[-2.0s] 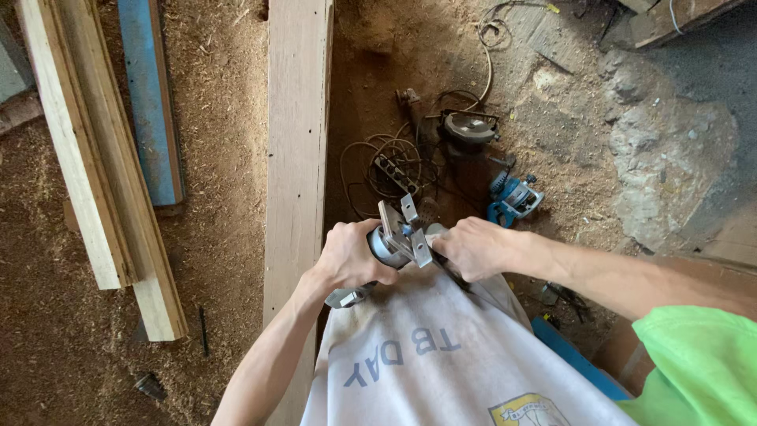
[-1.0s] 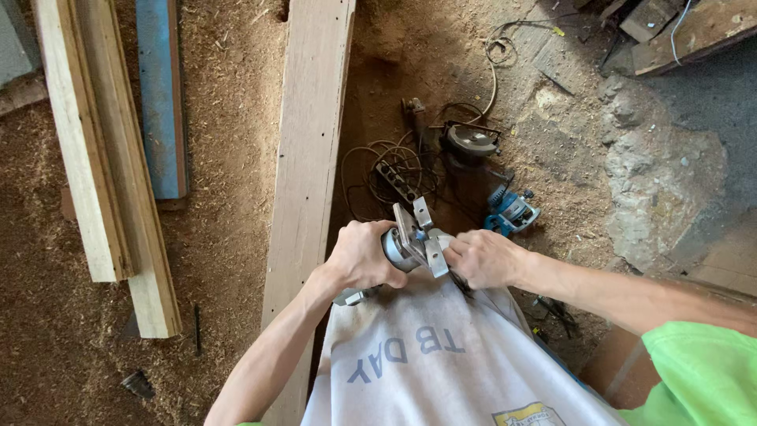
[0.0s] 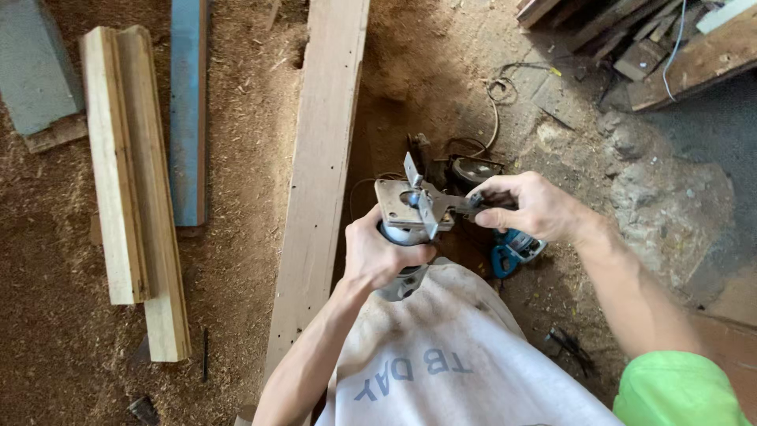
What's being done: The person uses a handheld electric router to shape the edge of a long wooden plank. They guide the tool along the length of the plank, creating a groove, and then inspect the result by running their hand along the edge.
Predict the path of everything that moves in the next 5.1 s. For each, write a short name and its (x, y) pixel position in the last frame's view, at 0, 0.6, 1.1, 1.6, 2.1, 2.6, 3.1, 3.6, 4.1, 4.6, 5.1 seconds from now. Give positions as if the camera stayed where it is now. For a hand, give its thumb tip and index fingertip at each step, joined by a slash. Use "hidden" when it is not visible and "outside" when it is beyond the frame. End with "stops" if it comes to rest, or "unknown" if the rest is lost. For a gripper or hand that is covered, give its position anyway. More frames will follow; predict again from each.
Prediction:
grey handheld trim router with metal edge guide: (403, 237) (407, 229) (410, 230) (412, 232) (411, 232) (410, 231) (407, 231) (406, 225) (408, 210) stops
left hand: (430, 249)/(413, 215) (434, 240)/(407, 203) (436, 244)/(412, 211) (436, 244)/(413, 210) (439, 228)/(392, 197) (435, 222)/(410, 203) (430, 221)/(406, 199) (427, 213)/(405, 193) (429, 197)/(407, 179) stops
right hand: (478, 223)/(467, 200) (481, 205)/(475, 186) (485, 207)/(478, 192) (491, 210)/(483, 194) (493, 205)/(483, 191) (489, 201)/(482, 188) (486, 199)/(479, 187) (485, 194)/(480, 182) (492, 177)/(483, 165) stops

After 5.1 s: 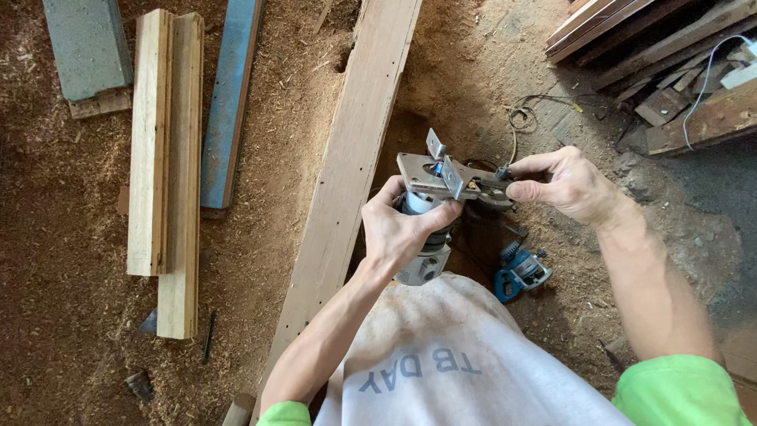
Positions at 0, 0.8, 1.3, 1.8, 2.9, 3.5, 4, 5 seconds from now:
grey handheld trim router with metal edge guide: (426, 217) (447, 208) (471, 202) (479, 191) (434, 140) (390, 145) (428, 66) (397, 131)
left hand: (453, 208)/(430, 187) (479, 210)/(436, 174) (511, 203)/(471, 168) (528, 223)/(551, 217) (453, 76)/(441, 77) (353, 103)/(331, 86) (357, 97)/(335, 82) (354, 82)/(332, 60)
right hand: (513, 194)/(502, 180) (515, 190)/(532, 188) (518, 176)/(515, 190) (487, 157)/(466, 195) (408, 172)/(412, 154) (359, 129)/(393, 108) (390, 69)/(423, 53) (369, 100)/(390, 83)

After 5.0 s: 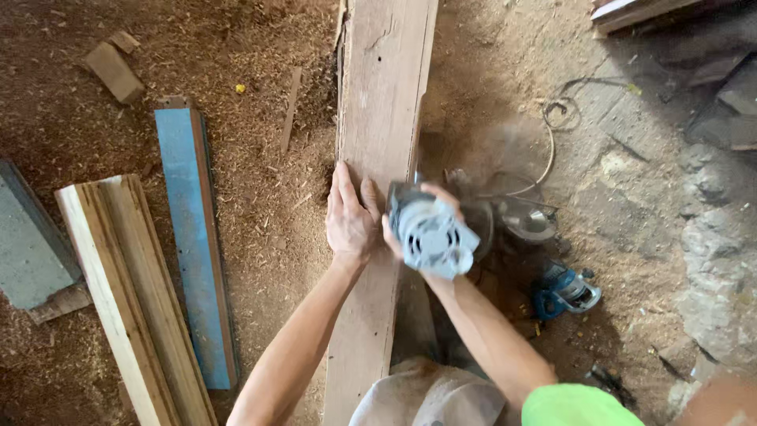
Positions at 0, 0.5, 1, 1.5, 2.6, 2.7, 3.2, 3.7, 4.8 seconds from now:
grey handheld trim router with metal edge guide: (428, 231) (434, 88) (433, 20) (405, 193) outside outside (403, 145) outside (422, 58)
left hand: (369, 183)/(338, 159) (365, 174)/(330, 153) (365, 174)/(325, 153) (348, 99)/(313, 91) (383, 109)/(313, 82) (382, 109)/(313, 84) (350, 106)/(313, 101) (378, 98)/(313, 82) (362, 103)/(317, 96)
right hand: (389, 196)/(410, 175) (385, 102)/(402, 78) (393, 55)/(406, 35) (371, 159)/(392, 136) outside outside (376, 101)/(409, 72) outside (370, 65)/(392, 42)

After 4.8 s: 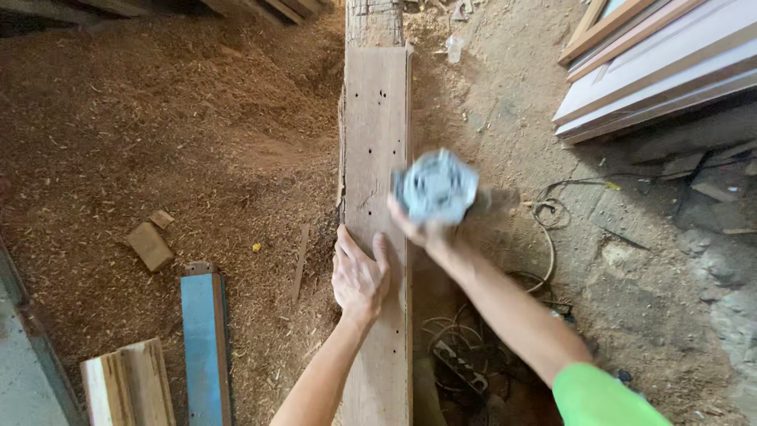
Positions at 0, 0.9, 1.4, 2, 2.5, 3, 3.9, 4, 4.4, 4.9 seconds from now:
grey handheld trim router with metal edge guide: (434, 191) (406, 3) (426, 338) (418, 424) (425, 352) (435, 335) (438, 389) (440, 378) (439, 237) outside
left hand: (380, 233)/(337, 224) (379, 220)/(334, 213) (357, 232)/(322, 213) (356, 385)/(327, 369) (370, 373)/(334, 359) (377, 372)/(338, 356) (384, 361)/(346, 346) (385, 360)/(346, 346) (385, 362)/(345, 349) (389, 335)/(347, 319)
right hand: (386, 199)/(405, 178) (375, 23)/outside (380, 348)/(400, 318) (374, 404)/(427, 395) (382, 341)/(421, 319) (394, 357)/(426, 331) (397, 388)/(415, 361) (399, 375)/(415, 349) (400, 258)/(430, 232) outside

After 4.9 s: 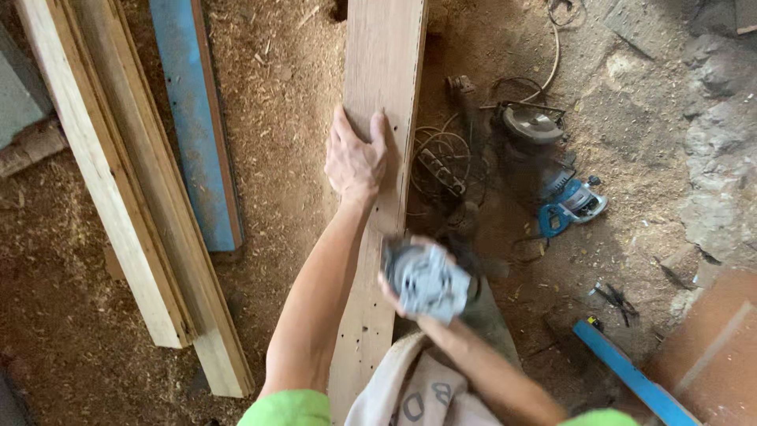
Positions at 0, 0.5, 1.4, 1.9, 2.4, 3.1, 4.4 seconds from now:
grey handheld trim router with metal edge guide: (422, 279) (430, 224) (408, 310) (406, 330) (417, 258) (413, 98) (409, 334)
left hand: (380, 115)/(333, 105) (378, 105)/(333, 94) (350, 313)/(326, 302) (355, 313)/(326, 301) (371, 320)/(330, 306) (369, 313)/(327, 302) (367, 301)/(329, 288)
right hand: (392, 248)/(393, 214) (373, 225)/(392, 190) (370, 322)/(378, 297) (370, 328)/(386, 305) (376, 259)/(385, 247) (375, 119)/(403, 94) (371, 325)/(403, 300)

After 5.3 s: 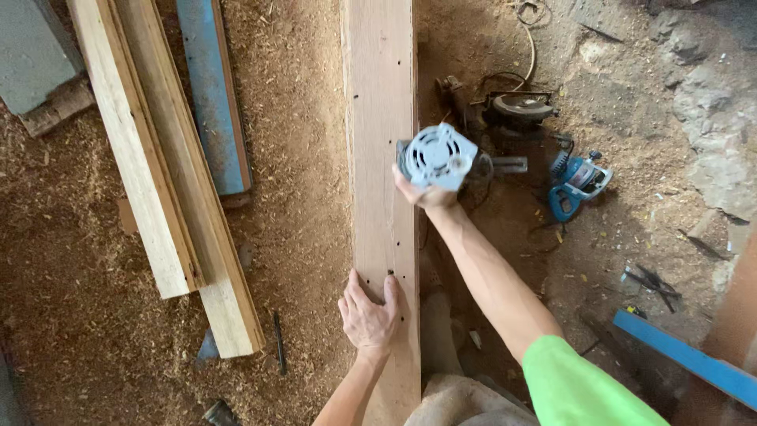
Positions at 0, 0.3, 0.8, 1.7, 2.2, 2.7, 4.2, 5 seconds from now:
grey handheld trim router with metal edge guide: (434, 159) (434, 106) (422, 14) outside (444, 336) (434, 219) (481, 320) (481, 198)
left hand: (392, 279)/(350, 269) (392, 280)/(348, 270) (393, 288)/(350, 278) (392, 255)/(344, 245) (391, 247)/(344, 239) (375, 253)/(346, 240) (421, 252)/(405, 230) (431, 256)/(408, 233)
right hand: (397, 172)/(406, 156) (397, 124)/(428, 95) (391, 24)/(417, 1) outside/(431, 388) (399, 337)/(426, 299) (397, 230)/(423, 198) (440, 317)/(461, 285) (437, 212)/(443, 192)

